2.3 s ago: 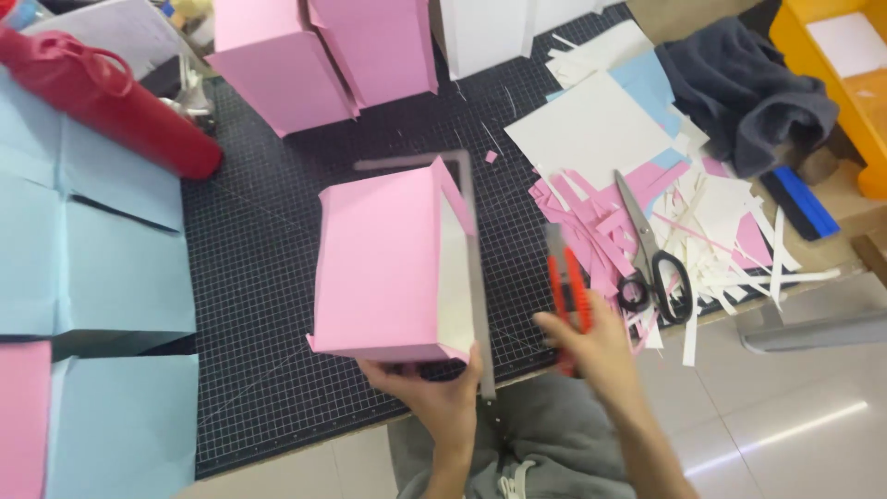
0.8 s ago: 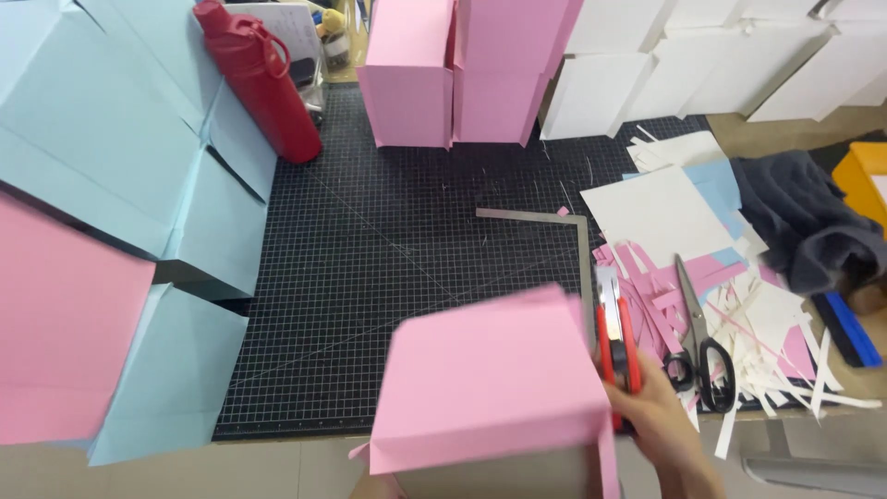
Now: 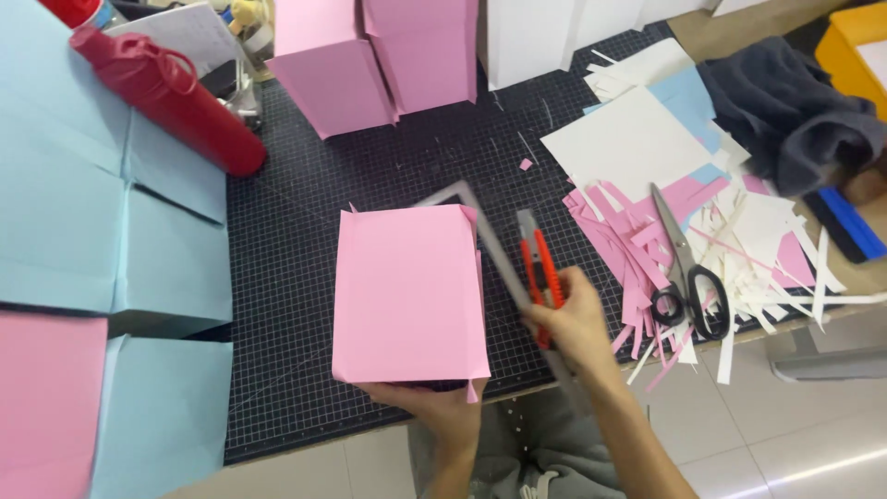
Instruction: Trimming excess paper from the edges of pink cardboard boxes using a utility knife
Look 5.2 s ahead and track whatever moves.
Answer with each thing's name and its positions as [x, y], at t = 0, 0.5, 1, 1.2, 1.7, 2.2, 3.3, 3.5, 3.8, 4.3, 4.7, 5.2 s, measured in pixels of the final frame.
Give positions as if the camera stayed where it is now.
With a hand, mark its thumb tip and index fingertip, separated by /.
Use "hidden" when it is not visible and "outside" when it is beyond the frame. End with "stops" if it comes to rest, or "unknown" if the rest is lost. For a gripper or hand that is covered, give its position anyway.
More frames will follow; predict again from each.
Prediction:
pink paper-covered cardboard box: [409, 297] [431, 294] [426, 283] [424, 283] [426, 273] [424, 280] [419, 281] [416, 294] [436, 306] [453, 304] [443, 299] [474, 305]
orange utility knife: [539, 270] [519, 278] [526, 254] [522, 246] [514, 251] [506, 242] [593, 311] [552, 311] [587, 301] [523, 302] [531, 300] [567, 291]
L-shaped metal ruler: [502, 263] [519, 237] [534, 223] [530, 221] [523, 221] [503, 220] [533, 272] [552, 290] [571, 280] [528, 222] [527, 314] [577, 268]
left hand: [480, 352]/[351, 376] [515, 354]/[393, 385] [504, 336]/[403, 357] [503, 339]/[402, 354] [507, 328]/[409, 333] [483, 355]/[426, 336] [504, 359]/[385, 376] [488, 400]/[358, 380] [483, 379]/[387, 319] [523, 374]/[413, 388] [483, 367]/[382, 356] [534, 378]/[429, 377]
right hand: [525, 313]/[543, 292] [516, 319]/[522, 296] [520, 287]/[524, 263] [519, 278]/[523, 259] [509, 285]/[517, 262] [502, 267]/[505, 238] [562, 348]/[577, 340] [524, 354]/[535, 337] [549, 333]/[559, 317] [500, 340]/[515, 315] [508, 339]/[522, 318] [540, 330]/[558, 310]

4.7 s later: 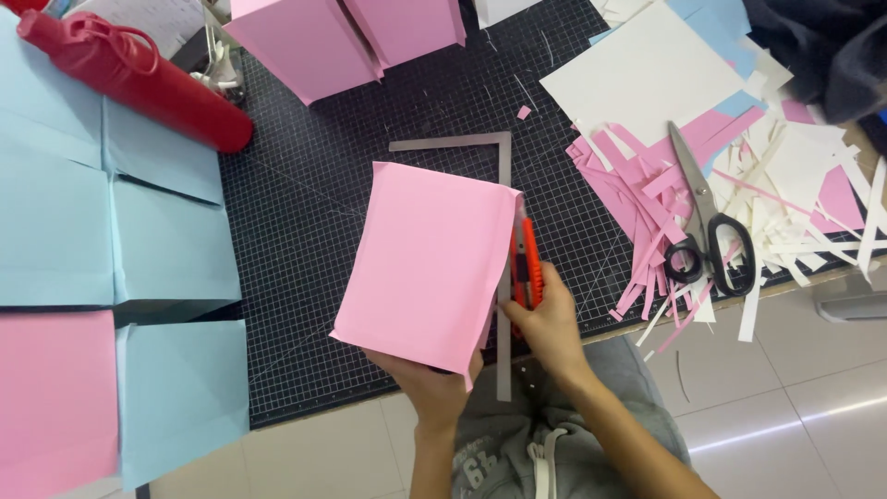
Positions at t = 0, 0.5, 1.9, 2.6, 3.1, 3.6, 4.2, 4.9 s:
pink paper-covered cardboard box: [427, 269] [463, 271] [433, 259] [427, 249] [436, 245] [432, 244] [403, 263] [413, 304]
orange utility knife: [528, 261] [566, 249] [527, 248] [535, 222] [518, 247] [564, 314] [533, 294] [523, 281]
L-shaped metal ruler: [504, 284] [550, 233] [506, 217] [499, 201] [482, 130] [483, 132] [498, 249] [496, 230]
left hand: [474, 334]/[365, 331] [529, 342]/[418, 347] [509, 319]/[390, 343] [508, 307]/[435, 298] [500, 313]/[478, 287] [512, 307]/[395, 325] [495, 351]/[363, 369] [502, 375]/[347, 402]
right hand: [504, 303]/[519, 280] [537, 292]/[557, 270] [511, 288]/[528, 252] [527, 239]/[542, 211] [522, 282]/[513, 240] [574, 344]/[558, 308] [508, 333]/[528, 311] [499, 316]/[519, 280]

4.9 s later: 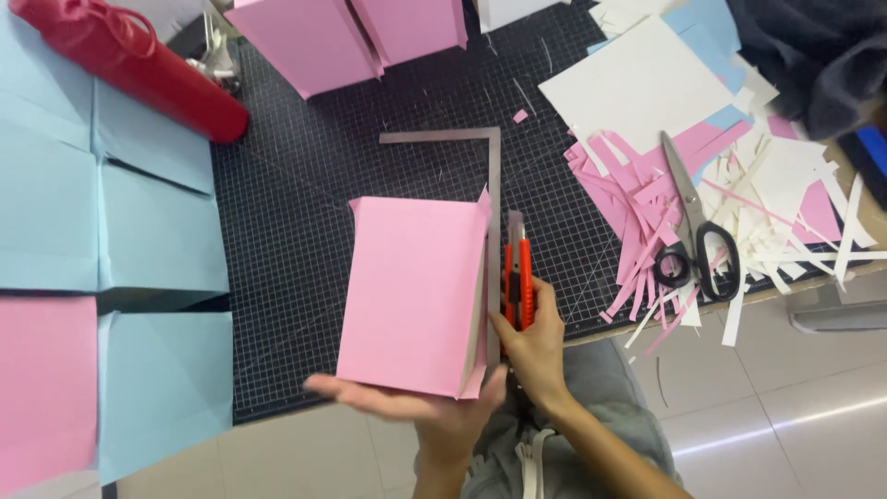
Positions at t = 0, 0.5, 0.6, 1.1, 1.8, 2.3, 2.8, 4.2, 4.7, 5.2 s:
pink paper-covered cardboard box: [413, 297] [415, 281] [419, 281] [431, 268] [442, 257] [430, 250] [406, 270] [408, 267] [412, 255] [433, 247]
orange utility knife: [518, 280] [516, 274] [512, 269] [513, 242] [516, 266] [577, 335] [588, 309] [506, 263] [508, 263] [520, 257]
L-shaped metal ruler: [493, 229] [495, 228] [495, 219] [481, 145] [472, 137] [478, 132] [482, 219] [486, 196] [493, 191] [488, 129]
left hand: [499, 370]/[344, 393] [464, 350]/[365, 342] [476, 347]/[367, 344] [492, 333]/[443, 318] [502, 318]/[455, 305] [506, 318]/[396, 334] [481, 328]/[381, 340] [479, 322]/[372, 341] [475, 323]/[370, 319] [503, 318]/[398, 330]
right hand: [494, 314]/[514, 279] [492, 309]/[511, 275] [496, 307]/[511, 272] [503, 280]/[519, 238] [515, 313]/[512, 263] [586, 367]/[563, 322] [603, 333]/[583, 289] [486, 302]/[504, 270] [483, 303]/[506, 268] [499, 293]/[523, 257]

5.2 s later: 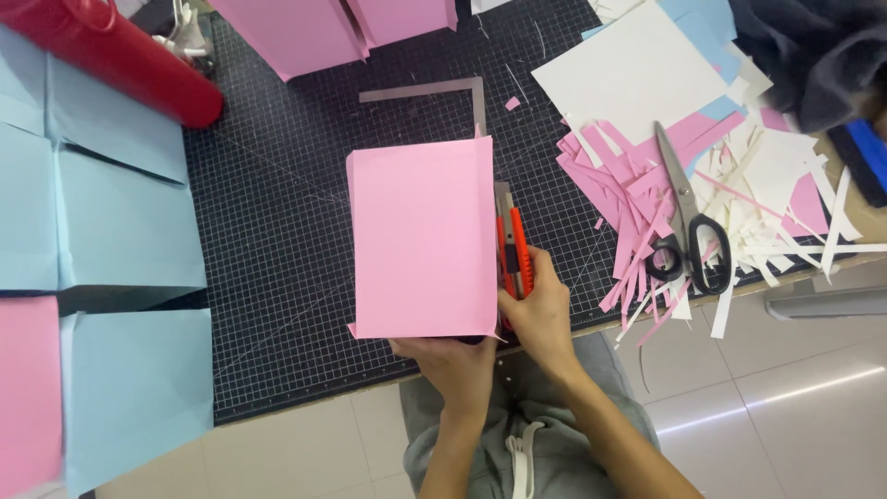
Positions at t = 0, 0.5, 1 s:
orange utility knife: [513, 249] [503, 203] [518, 328]
left hand: [495, 312]/[387, 326] [500, 314]/[402, 308] [488, 308]/[423, 309]
right hand: [492, 287]/[515, 250] [500, 238]/[503, 191] [526, 377]/[521, 318]

